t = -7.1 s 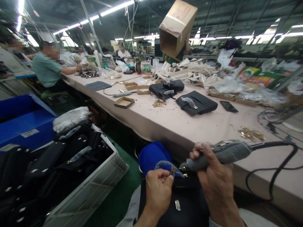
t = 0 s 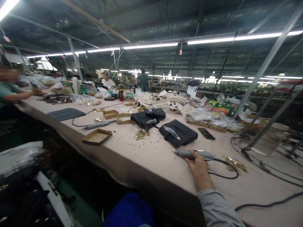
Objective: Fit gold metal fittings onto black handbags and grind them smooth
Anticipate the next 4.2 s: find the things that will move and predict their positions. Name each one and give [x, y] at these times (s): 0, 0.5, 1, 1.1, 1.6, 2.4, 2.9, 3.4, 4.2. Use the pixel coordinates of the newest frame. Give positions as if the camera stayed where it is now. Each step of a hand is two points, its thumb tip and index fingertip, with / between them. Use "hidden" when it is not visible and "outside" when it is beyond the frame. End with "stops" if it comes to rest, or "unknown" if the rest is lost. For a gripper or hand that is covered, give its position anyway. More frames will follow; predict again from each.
grey corded rotary tool: [194, 154] [195, 155] [198, 171] [198, 182] [192, 217] [190, 219] [192, 220] [196, 226] outside
right hand: [190, 149]/[195, 151] [191, 149]/[195, 151] [197, 166]/[197, 164] [198, 179]/[197, 174] [193, 215]/[189, 200] [190, 215]/[186, 202] [191, 216]/[188, 202] [194, 223]/[190, 207] outside

